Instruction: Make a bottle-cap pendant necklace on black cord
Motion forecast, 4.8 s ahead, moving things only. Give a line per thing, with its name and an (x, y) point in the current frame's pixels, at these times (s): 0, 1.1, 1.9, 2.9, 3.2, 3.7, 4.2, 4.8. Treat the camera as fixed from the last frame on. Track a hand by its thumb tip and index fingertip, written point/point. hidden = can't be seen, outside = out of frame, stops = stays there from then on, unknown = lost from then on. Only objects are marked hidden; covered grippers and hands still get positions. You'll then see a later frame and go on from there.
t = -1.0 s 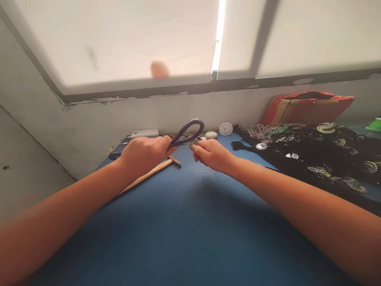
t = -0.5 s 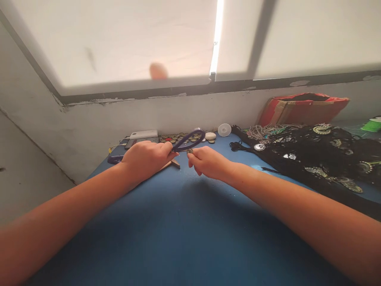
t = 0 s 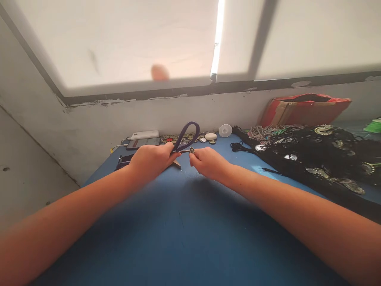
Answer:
blue-handled scissors: (175, 149) (177, 158) (172, 151) (168, 173) (169, 167) (169, 146) (175, 148) (171, 150)
flattened bottle cap: (192, 150) (191, 160) (191, 152) (199, 146) (201, 139) (197, 142) (192, 148) (192, 152)
left hand: (178, 155)/(165, 155) (180, 163)/(167, 163) (178, 154)/(166, 160) (188, 150)/(175, 171) (186, 147)/(178, 168) (177, 147)/(164, 154) (177, 153)/(164, 157) (179, 153)/(162, 158)
right hand: (192, 155)/(195, 168) (190, 165)/(192, 176) (191, 156)/(196, 169) (197, 149)/(196, 151) (201, 140)/(200, 148) (195, 148)/(196, 158) (190, 152)/(193, 166) (191, 156)/(196, 167)

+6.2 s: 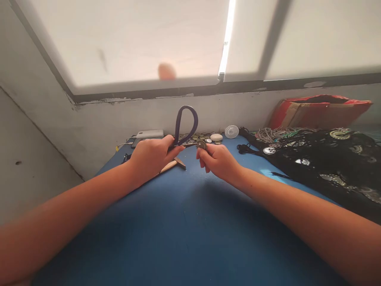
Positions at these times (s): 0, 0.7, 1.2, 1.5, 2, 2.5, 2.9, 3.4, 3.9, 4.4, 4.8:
blue-handled scissors: (176, 144) (176, 149) (174, 168) (168, 151) (179, 155) (187, 157) (188, 158) (191, 159) (192, 160) stops
flattened bottle cap: (201, 144) (198, 150) (208, 142) (196, 167) (192, 193) stops
left hand: (183, 148)/(167, 153) (186, 150)/(167, 158) (194, 146)/(182, 167) (174, 131)/(174, 145) (189, 150)/(186, 156) (194, 161)/(191, 164) (193, 162)/(190, 165) (193, 165)/(190, 166) (196, 165)/(191, 166) (196, 168)/(193, 169) (199, 165)/(193, 168)
right hand: (199, 151)/(200, 162) (196, 154)/(203, 166) (206, 144)/(206, 150) (199, 179)/(200, 188) (201, 192)/(209, 192) (195, 194)/(195, 187) stops

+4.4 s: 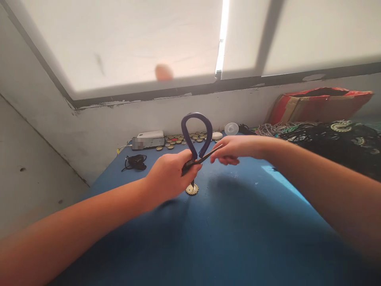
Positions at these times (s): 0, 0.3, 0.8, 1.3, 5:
blue-handled scissors: (193, 161) (195, 159) (197, 165) (194, 169) (198, 168)
wooden-handled hammer: (173, 165) (173, 165) (173, 165) (147, 178) hidden
left hand: (197, 167)/(194, 169) (200, 164)/(194, 168) (179, 159)/(174, 166) (128, 190)/(140, 180) unknown

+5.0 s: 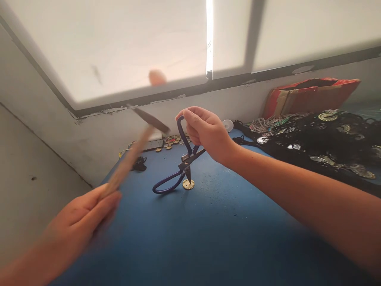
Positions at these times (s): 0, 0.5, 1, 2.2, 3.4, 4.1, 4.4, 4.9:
blue-handled scissors: (186, 163) (187, 163) (186, 163) (189, 164) hidden (167, 149) (164, 140) (175, 149)
flattened bottle cap: (188, 184) (188, 184) (188, 184) (188, 184) hidden (169, 115) (179, 119) (191, 137)
right hand: (182, 107)/(182, 119) (184, 107)/(183, 120) (180, 112)/(182, 121) (181, 117)/(181, 120) (161, 174)/(155, 179) (150, 207)/(158, 202) (180, 134)/(197, 140) (196, 141)/(204, 152)

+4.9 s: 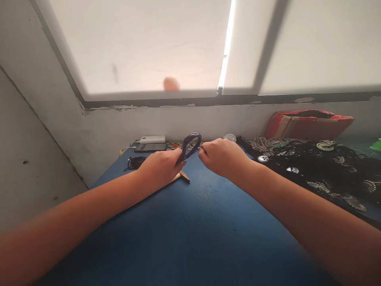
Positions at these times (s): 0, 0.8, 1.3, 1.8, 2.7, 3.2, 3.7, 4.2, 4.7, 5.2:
blue-handled scissors: (182, 156) (184, 154) (181, 149) (177, 152) (175, 149) (174, 150) (175, 158) (174, 164) (175, 170) (172, 144)
left hand: (183, 162)/(183, 161) (182, 159)/(179, 161) (180, 152)/(174, 153) (180, 158)/(169, 155) (180, 151)/(169, 156) (182, 150)/(170, 158) (187, 149)/(171, 166) (189, 148)/(178, 169) (190, 152)/(192, 169) (180, 146)/(170, 149)
right hand: (204, 151)/(210, 162) (205, 152)/(208, 163) (205, 158)/(203, 162) (198, 155)/(198, 168) (194, 153)/(195, 166) (195, 150)/(197, 162) (200, 147)/(201, 158) (204, 144)/(200, 147) (204, 147)/(207, 155) (202, 145)/(200, 156)

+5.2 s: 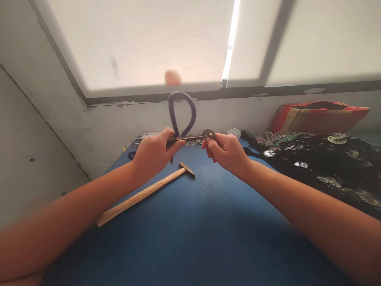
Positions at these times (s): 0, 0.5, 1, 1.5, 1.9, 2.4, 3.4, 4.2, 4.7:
blue-handled scissors: (176, 139) (182, 141) (184, 144) (182, 149) (179, 147) (180, 145) (179, 156) (182, 162) (184, 156)
flattened bottle cap: (208, 134) (203, 140) (202, 145) (201, 148) (200, 145) (201, 144) (201, 139) (198, 183) (199, 184)
left hand: (184, 140)/(175, 144) (186, 145)/(172, 148) (185, 149)/(173, 150) (184, 154)/(175, 151) (188, 150)/(176, 154) (187, 149)/(173, 151) (193, 144)/(177, 163) (196, 151)/(188, 165) (194, 151)/(192, 158)
right hand: (208, 139)/(205, 151) (202, 145)/(204, 158) (199, 148)/(199, 162) (201, 151)/(207, 162) (201, 150)/(206, 162) (200, 147)/(202, 160) (203, 145)/(206, 153) (201, 182)/(216, 195) (204, 188)/(200, 183)

